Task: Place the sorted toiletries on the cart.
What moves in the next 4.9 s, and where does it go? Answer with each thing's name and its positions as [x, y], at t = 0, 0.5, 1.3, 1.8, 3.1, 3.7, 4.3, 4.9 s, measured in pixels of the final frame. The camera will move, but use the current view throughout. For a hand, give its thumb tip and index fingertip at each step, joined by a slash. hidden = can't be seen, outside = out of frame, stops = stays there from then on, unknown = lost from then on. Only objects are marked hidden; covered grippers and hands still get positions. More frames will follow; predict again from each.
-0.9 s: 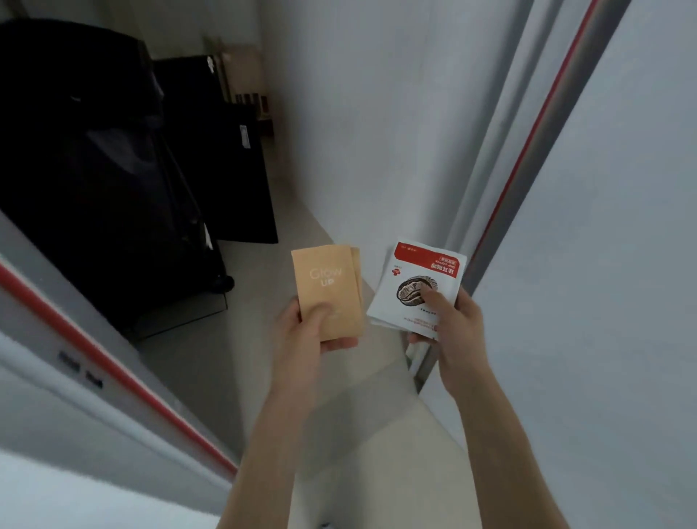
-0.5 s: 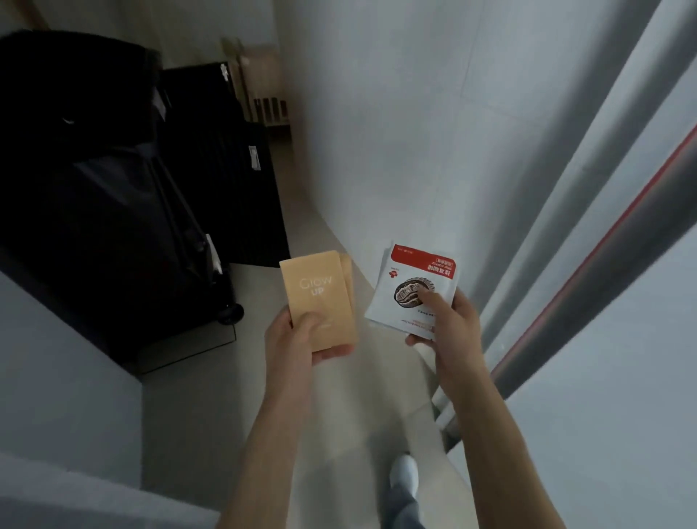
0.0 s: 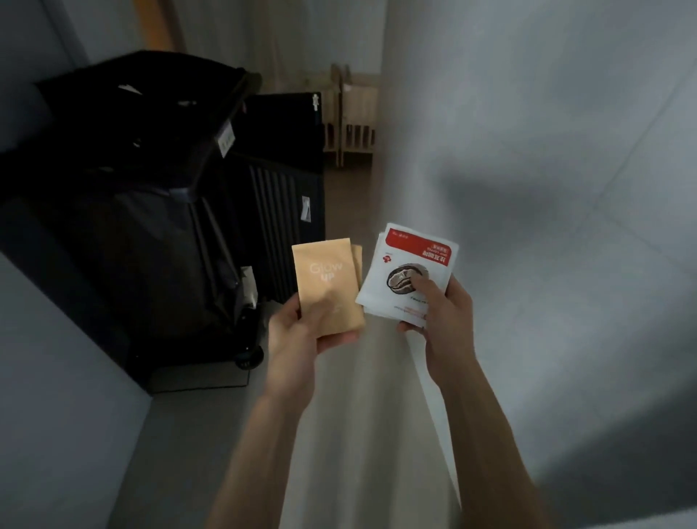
stack of brown paper packets: [329, 287] [359, 183] [351, 109] [319, 102] [231, 73] [139, 70] [135, 89] [141, 88]
stack of white and red sachets: [408, 277] [402, 179] [375, 103] [340, 97] [233, 66] [147, 60] [139, 90] [143, 96]
left hand: [330, 304]/[336, 294] [360, 192]/[361, 187] [353, 117]/[356, 111] [321, 107]/[323, 104] [236, 71]/[227, 73] [138, 65]/[134, 63] [132, 83]/[127, 85] [137, 80]/[131, 83]
right hand: [411, 282]/[408, 272] [404, 183]/[402, 180] [376, 106]/[374, 107] [340, 99]/[338, 101] [230, 68]/[231, 64] [145, 59]/[139, 58] [139, 90]/[132, 88] [147, 97]/[142, 95]

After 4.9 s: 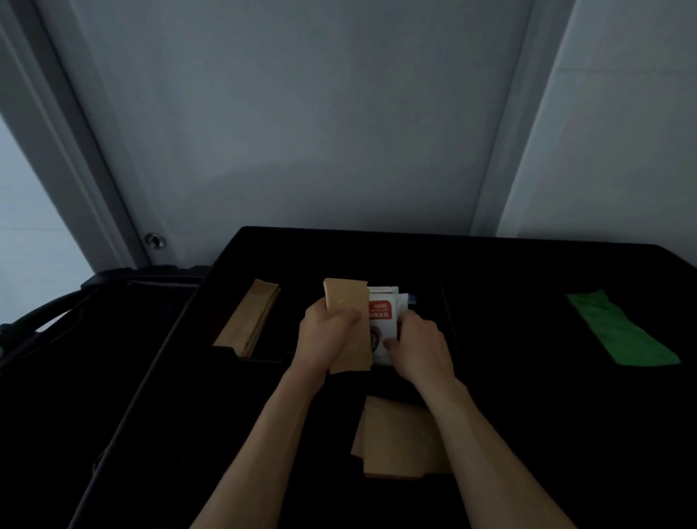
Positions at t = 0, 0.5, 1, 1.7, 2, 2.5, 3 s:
stack of brown paper packets: [348, 324] [348, 324] [347, 325] [350, 371] [374, 477] [234, 502] outside
left hand: [356, 309]/[354, 301] [357, 310]/[354, 298] [354, 311]/[350, 299] [326, 360]/[333, 346] [346, 494]/[326, 453] [154, 511]/[153, 494] outside/[204, 503]
right hand: [387, 336]/[396, 325] [379, 339]/[387, 328] [376, 338]/[384, 345] [370, 365]/[357, 348] [406, 443]/[385, 429] [269, 456]/[242, 454] outside/[212, 519]

